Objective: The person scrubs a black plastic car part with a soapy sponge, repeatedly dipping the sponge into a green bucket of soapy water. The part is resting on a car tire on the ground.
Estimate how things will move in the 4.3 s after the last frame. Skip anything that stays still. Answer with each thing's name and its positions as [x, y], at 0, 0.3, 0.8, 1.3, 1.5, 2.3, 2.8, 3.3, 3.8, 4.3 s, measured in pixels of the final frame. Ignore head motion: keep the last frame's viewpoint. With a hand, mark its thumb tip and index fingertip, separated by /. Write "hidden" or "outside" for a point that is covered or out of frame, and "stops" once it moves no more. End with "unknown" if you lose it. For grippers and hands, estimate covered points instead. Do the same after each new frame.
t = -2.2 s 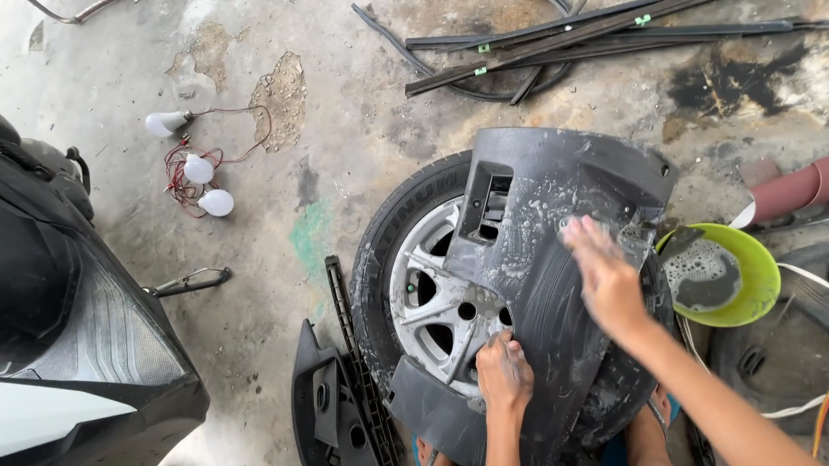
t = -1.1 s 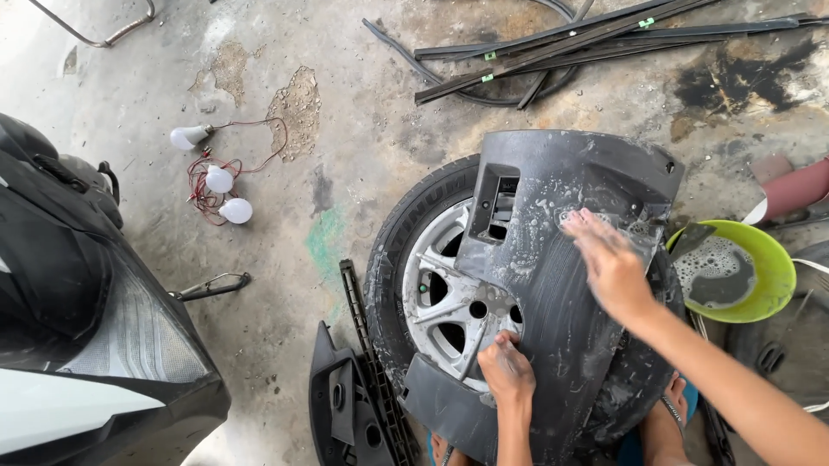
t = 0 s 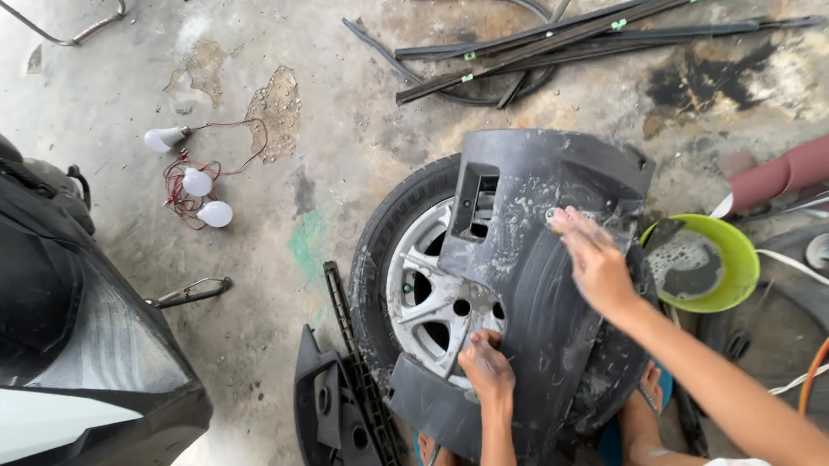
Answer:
soapy scouring sponge: [561, 220] [540, 264] [554, 265] [532, 348] [575, 229] [542, 275] [521, 337] [549, 238] [522, 300] [520, 313]
left hand: [468, 337]/[504, 350] [460, 326]/[503, 346] [463, 325]/[495, 328] [468, 331]/[487, 325] [466, 332]/[487, 327] [459, 335]/[480, 328] [453, 333]/[477, 325] stops
right hand: [572, 242]/[553, 222] [555, 281]/[528, 267] [569, 288]/[545, 261] [555, 357]/[518, 355] [584, 250]/[560, 243] [543, 292]/[526, 266] [551, 338]/[510, 341] [570, 256]/[539, 237] [531, 319]/[507, 294] [526, 327]/[508, 313]

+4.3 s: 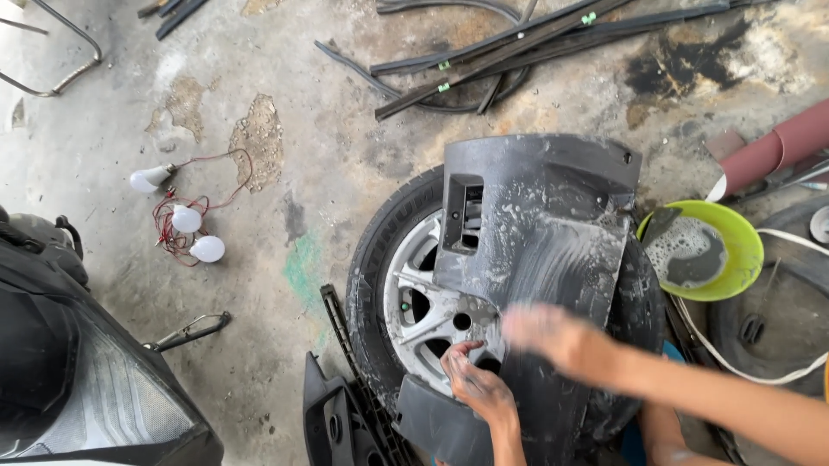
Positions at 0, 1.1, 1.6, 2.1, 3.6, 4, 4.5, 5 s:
soapy scouring sponge: [519, 326] [520, 318] [549, 247] [530, 348] [533, 347] [525, 311] [537, 233] [519, 352]
right hand: [528, 339]/[507, 328] [533, 327]/[509, 319] [567, 273]/[538, 247] [564, 357]/[518, 361] [548, 348]/[523, 350] [550, 311]/[510, 313] [559, 255]/[528, 232] [565, 353]/[511, 351]

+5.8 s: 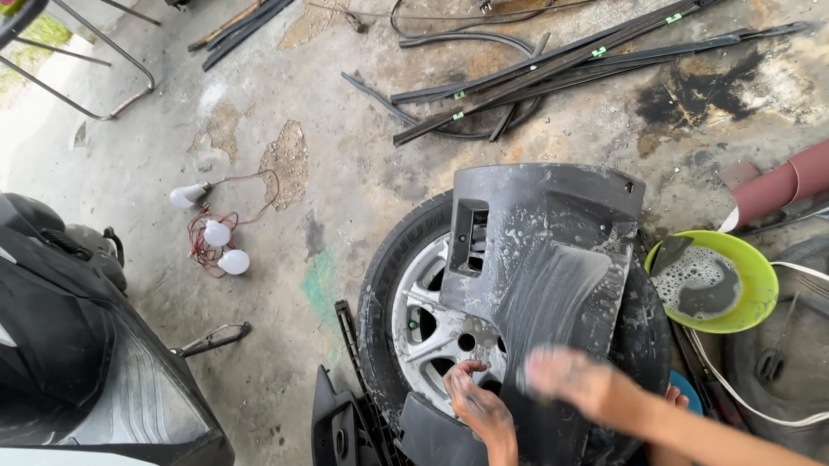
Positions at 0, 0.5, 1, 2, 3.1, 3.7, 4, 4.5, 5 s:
soapy scouring sponge: [538, 370] [544, 264] [527, 332] [549, 254] [549, 269] [541, 351] [526, 385] [531, 290] [532, 282]
right hand: [556, 380]/[531, 374] [568, 286]/[544, 262] [550, 342]/[513, 334] [575, 275]/[543, 251] [567, 287]/[543, 268] [556, 357]/[530, 359] [555, 393]/[521, 401] [539, 297]/[519, 293] [548, 297]/[521, 283]

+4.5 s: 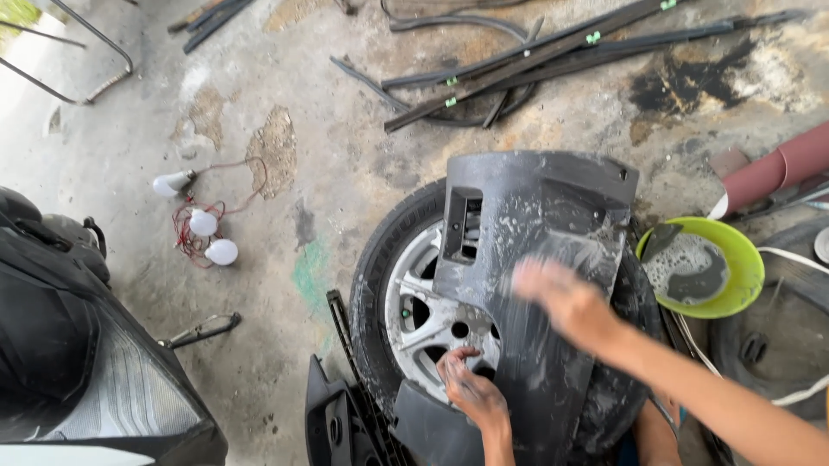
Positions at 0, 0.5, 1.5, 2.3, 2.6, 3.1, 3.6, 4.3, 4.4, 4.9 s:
soapy scouring sponge: [527, 278] [529, 271] [559, 276] [546, 250] [523, 268] [516, 314] [501, 326] [514, 381] [529, 298] [534, 312]
right hand: [535, 285]/[515, 281] [543, 285]/[517, 271] [577, 285]/[557, 274] [553, 263]/[539, 252] [551, 274]/[519, 268] [542, 323]/[509, 311] [519, 329]/[503, 320] [537, 382]/[509, 383] [548, 300]/[524, 297] [541, 324]/[522, 311]

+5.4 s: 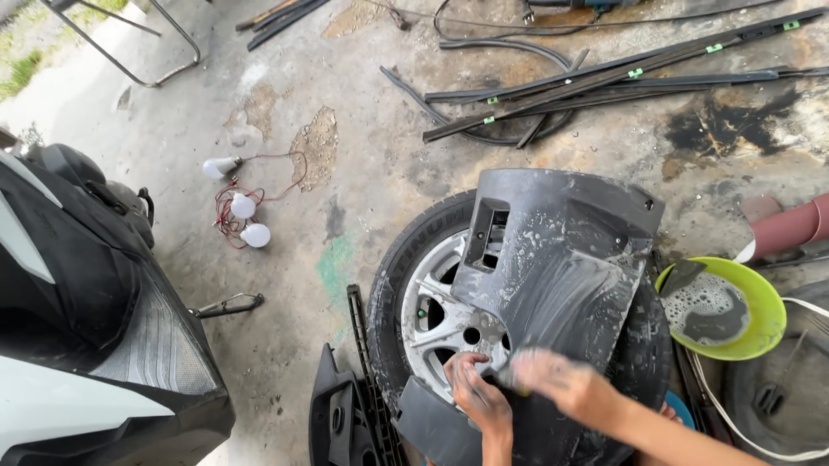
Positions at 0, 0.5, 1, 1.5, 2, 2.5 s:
soapy scouring sponge: [525, 371] [569, 240] [569, 240] [530, 352] [560, 264] [536, 309]
left hand: [462, 368]/[485, 364] [596, 362]/[567, 308] [573, 391]/[559, 327] outside/[525, 431] outside/[525, 433] outside/[523, 438]
right hand: [541, 373]/[516, 370] [577, 257]/[579, 244] [581, 256]/[575, 246] [554, 354]/[519, 348] [562, 283]/[552, 258] [550, 324]/[522, 297]

